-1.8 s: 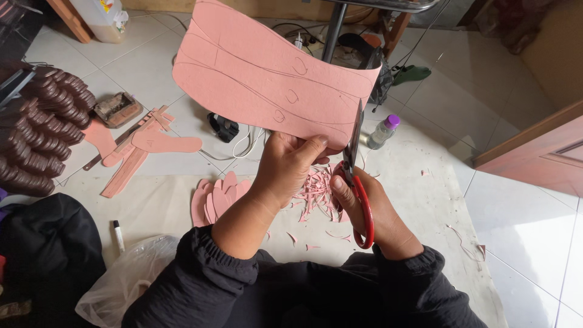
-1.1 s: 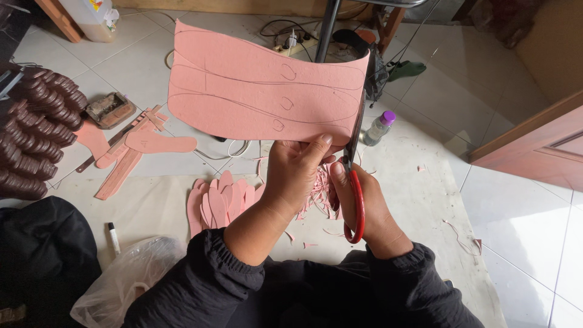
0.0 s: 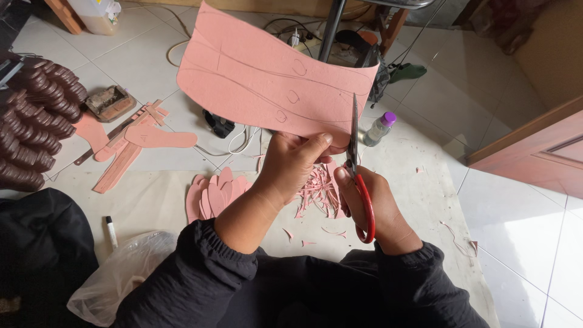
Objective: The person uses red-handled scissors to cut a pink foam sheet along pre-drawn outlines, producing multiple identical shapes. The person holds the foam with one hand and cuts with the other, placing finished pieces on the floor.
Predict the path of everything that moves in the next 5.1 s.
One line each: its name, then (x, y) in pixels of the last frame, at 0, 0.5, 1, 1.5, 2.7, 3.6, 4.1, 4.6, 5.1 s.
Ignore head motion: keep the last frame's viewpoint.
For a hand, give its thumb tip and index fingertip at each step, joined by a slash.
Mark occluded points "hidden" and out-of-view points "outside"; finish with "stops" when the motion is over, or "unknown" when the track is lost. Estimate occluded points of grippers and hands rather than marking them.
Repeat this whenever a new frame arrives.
red-handled scissors: (355, 171) (362, 170) (360, 174) (356, 179) (350, 176) (349, 179) (340, 181) stops
pink foam sheet with drawn outlines: (275, 80) (289, 80) (286, 75) (290, 73) (340, 74) (337, 73) (328, 75) (333, 77) (344, 87)
left hand: (326, 137)/(334, 133) (334, 142)/(345, 138) (330, 144)/(341, 143) (325, 147)/(338, 139) (334, 141)/(334, 141) (328, 141)/(330, 140) (314, 123)/(315, 127) (314, 122)/(309, 133) (320, 130)/(318, 134)
right hand: (337, 169)/(343, 195) (349, 168)/(347, 193) (346, 174)/(355, 202) (340, 179)/(356, 206) (335, 175)/(338, 203) (330, 179)/(344, 207) (322, 185)/(337, 211) (341, 180)/(339, 216) (330, 177)/(331, 212)

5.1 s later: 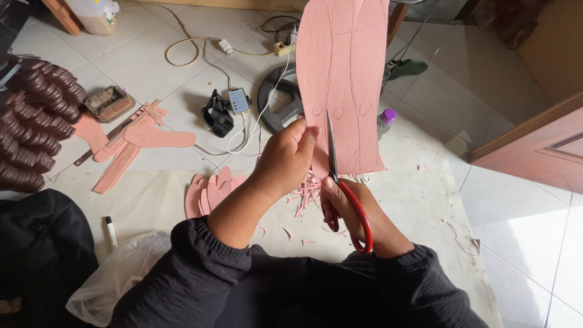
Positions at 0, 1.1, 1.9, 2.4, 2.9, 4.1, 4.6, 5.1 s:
red-handled scissors: (335, 179) (333, 180) (333, 180) (348, 182) (348, 181) (335, 190) (334, 185) (341, 180)
pink foam sheet with drawn outlines: (342, 84) (332, 92) (329, 88) (338, 94) (330, 92) (331, 109) (336, 110) (318, 100)
left hand: (317, 128)/(316, 133) (315, 129)/(310, 145) (312, 131)/(306, 150) (324, 138)/(333, 145) (321, 136)/(330, 143) (311, 127)/(309, 132) (312, 130)/(306, 142) (304, 127)/(312, 135)
right hand: (328, 176)/(330, 211) (326, 197)/(332, 214) (324, 193)/(327, 206) (332, 191)/(339, 211) (333, 190)/(341, 207) (328, 201)/(315, 214) (334, 200)/(324, 205) (323, 187)/(326, 202)

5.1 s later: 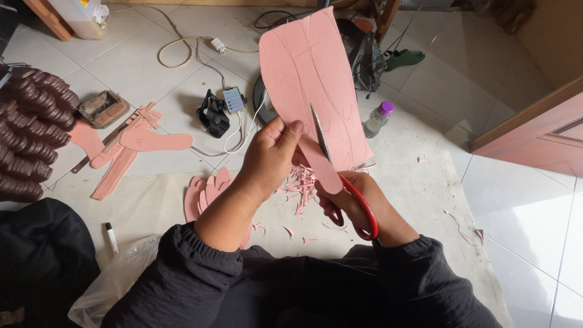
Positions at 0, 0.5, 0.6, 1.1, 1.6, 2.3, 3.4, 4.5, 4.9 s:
pink foam sheet with drawn outlines: (312, 96) (330, 92) (330, 90) (331, 92) (329, 94) (330, 107) (317, 107) (319, 113) (321, 113)
left hand: (298, 124)/(307, 132) (314, 131)/(321, 135) (315, 128)/(321, 130) (315, 129)/(320, 134) (314, 127)/(321, 126) (316, 134)/(323, 134) (299, 124)/(306, 128) (305, 137)/(312, 134) (307, 133)/(315, 133)
right hand: (321, 184)/(325, 200) (329, 185)/(333, 201) (330, 185)/(335, 202) (327, 184)/(338, 203) (330, 185)/(339, 204) (331, 192)/(339, 206) (326, 193)/(335, 205) stops

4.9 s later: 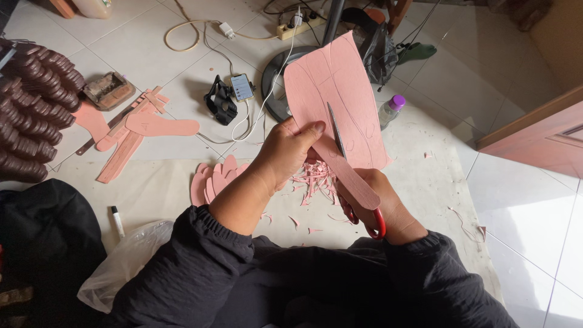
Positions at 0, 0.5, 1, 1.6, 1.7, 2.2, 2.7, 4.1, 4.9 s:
pink foam sheet with drawn outlines: (335, 104) (335, 105) (344, 107) (349, 109) (346, 107) (347, 107) (346, 108) (355, 120) (353, 114)
left hand: (321, 123)/(328, 123) (317, 123)/(324, 123) (328, 133)/(339, 136) (333, 135)/(343, 138) (332, 134)/(341, 137) (331, 134)/(340, 136) (330, 133)/(338, 136) (326, 125)/(326, 121) (324, 120)/(324, 118)
right hand: (336, 185)/(341, 196) (335, 185)/(342, 201) (340, 182)/(343, 196) (343, 191)/(350, 203) (343, 193)/(348, 203) (345, 184)/(349, 198) (346, 183)/(354, 200) (343, 184)/(349, 200) (346, 180)/(350, 195)

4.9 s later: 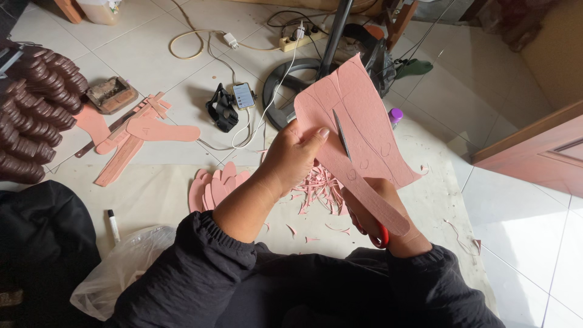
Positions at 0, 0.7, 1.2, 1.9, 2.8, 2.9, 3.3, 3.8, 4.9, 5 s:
red-handled scissors: (353, 166) (356, 179) (359, 178) (357, 182) (357, 177) (356, 178) (356, 183) stops
pink foam sheet with drawn outlines: (353, 126) (362, 141) (362, 137) (364, 141) (364, 136) (363, 136) (365, 144) (363, 141) (375, 146) (375, 146)
left hand: (325, 131)/(324, 128) (333, 146)/(335, 143) (335, 143)/(334, 141) (337, 154)/(343, 154) (337, 139)/(336, 136) (333, 135)/(328, 145) (337, 142)/(336, 143) (335, 140)/(334, 142) (343, 148)/(349, 147) (344, 148)/(348, 148)

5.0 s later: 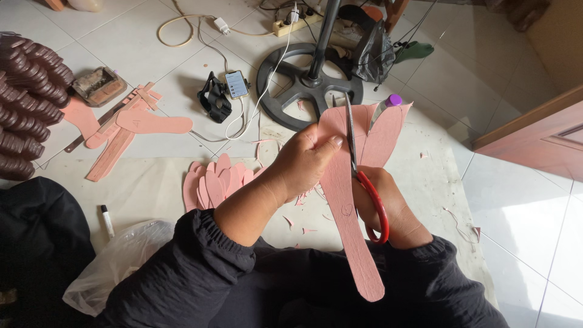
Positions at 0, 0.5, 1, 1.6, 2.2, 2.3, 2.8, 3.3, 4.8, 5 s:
red-handled scissors: (356, 171) (355, 169) (358, 168) (361, 167) (360, 169) (360, 168) (360, 167) (361, 166) (395, 168) (402, 172)
pink foam sheet with drawn outlines: (372, 135) (368, 133) (374, 143) (376, 140) (376, 148) (377, 148) (376, 147) (378, 152) (335, 232) (335, 232)
long rounded pink foam cutout: (347, 204) (346, 202) (346, 214) (346, 214) (336, 222) (336, 221) (332, 220) (324, 226) (233, 192) (226, 203)
left hand: (339, 138)/(343, 137) (337, 136)/(341, 136) (342, 137)/(350, 138) (342, 136)/(348, 140) (344, 142)/(351, 144) (343, 142)/(350, 144) (341, 142)/(345, 141) (346, 150)/(347, 148) (247, 148)/(242, 139) (227, 167)/(218, 141)
right hand: (350, 181)/(351, 192) (345, 180)/(346, 190) (352, 177)/(349, 188) (356, 181)/(352, 193) (349, 180)/(349, 196) (350, 180)/(352, 197) (351, 179)/(355, 196) (357, 183)/(361, 201) (383, 182)/(384, 192) (393, 191)/(397, 202)

